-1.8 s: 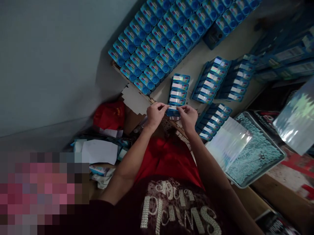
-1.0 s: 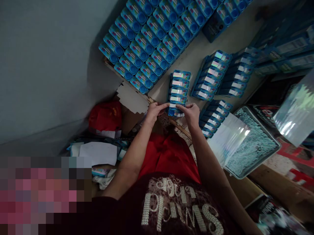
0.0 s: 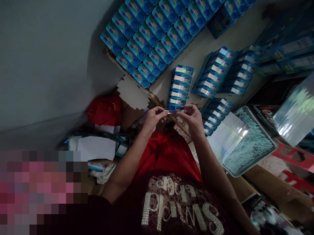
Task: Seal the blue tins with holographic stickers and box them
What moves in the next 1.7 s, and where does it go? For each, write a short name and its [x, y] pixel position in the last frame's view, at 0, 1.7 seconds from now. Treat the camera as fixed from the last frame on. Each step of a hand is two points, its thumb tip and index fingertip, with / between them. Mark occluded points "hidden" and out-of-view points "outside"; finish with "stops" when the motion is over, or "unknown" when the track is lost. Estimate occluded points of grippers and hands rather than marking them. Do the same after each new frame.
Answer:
tray of stickered blue tins: [180, 88] [179, 95]
left hand: [171, 111]/[165, 113] [173, 92]/[173, 90]
right hand: [178, 111]/[185, 107] [191, 99]/[192, 90]

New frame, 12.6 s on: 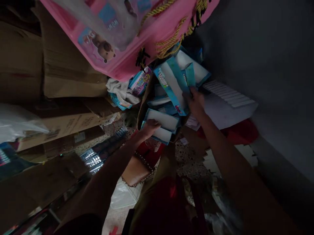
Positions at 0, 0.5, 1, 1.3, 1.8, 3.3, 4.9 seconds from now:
blue cardboard display tray: [172, 85] [201, 143] outside outside outside outside outside
blue cardboard display tray: [189, 78] [261, 211] outside outside outside outside outside
blue cardboard display tray: [162, 120] [151, 144] outside outside outside outside outside
blue cardboard display tray: [159, 133] [156, 157] outside outside outside outside outside
left hand: [155, 128]/[159, 128] [143, 150]/[150, 147] unknown
right hand: [184, 91]/[186, 95] [210, 163]/[212, 168] unknown

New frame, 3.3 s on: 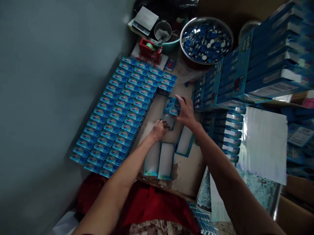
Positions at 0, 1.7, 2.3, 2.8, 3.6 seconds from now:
bunch of blue tins: [165, 87] [170, 118] [173, 118] [170, 119] [170, 119]
bunch of blue tins: hidden hidden [110, 167] [110, 167] [116, 158]
left hand: [168, 130]/[169, 130] [159, 129]/[159, 125] [171, 121]/[169, 112] [128, 163]/[130, 154] [108, 166]/[114, 160]
right hand: [174, 113]/[177, 95] [172, 125]/[182, 104] [172, 122]/[170, 110] unknown

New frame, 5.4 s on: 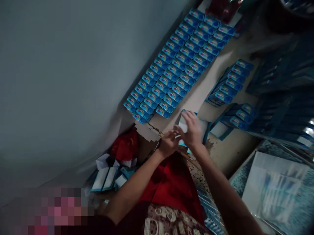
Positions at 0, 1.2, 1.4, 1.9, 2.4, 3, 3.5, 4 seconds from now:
blue cardboard display tray: [226, 124] [226, 124] [226, 124] [226, 124] [226, 124] [227, 126] [229, 127] [243, 115]
bunch of blue tins: [241, 116] [241, 116] [241, 116] [241, 116] [241, 116] [242, 112] [240, 116] [255, 103]
bunch of blue tins: [166, 108] [214, 135] [222, 140] [228, 134] [228, 130] [226, 129] [224, 132] [239, 120]
left hand: [182, 137]/[185, 137] [170, 144]/[172, 141] [193, 131]/[193, 125] [221, 138]/[221, 126] [224, 130]/[224, 122] [225, 122]/[221, 115] [223, 126]/[218, 116] [211, 125]/[210, 119]

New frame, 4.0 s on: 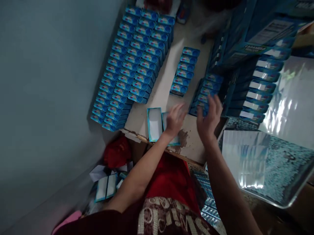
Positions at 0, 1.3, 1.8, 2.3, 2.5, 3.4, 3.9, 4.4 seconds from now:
blue cardboard display tray: [155, 124] [153, 121] [153, 126] [154, 125] [155, 124] [154, 118] [148, 122] [150, 122]
bunch of blue tins: [140, 93] [132, 93] [126, 119] [119, 120] [113, 115] stops
bunch of blue tins: [146, 74] [146, 74] [146, 74] [146, 74] [146, 74] [155, 72] [141, 134] [150, 125]
left hand: [178, 116]/[178, 111] [148, 122]/[149, 116] [147, 122]/[150, 116] [150, 122]/[151, 116] [149, 122]/[151, 116] [149, 118]/[149, 112] [136, 134]/[140, 129] [149, 133]/[149, 124]
right hand: [198, 112]/[207, 98] [144, 97]/[141, 76] [151, 121]/[153, 103] [148, 115]/[151, 96] [147, 92]/[153, 69] [147, 74]/[150, 53] [146, 140]/[142, 122] [151, 130]/[143, 122]

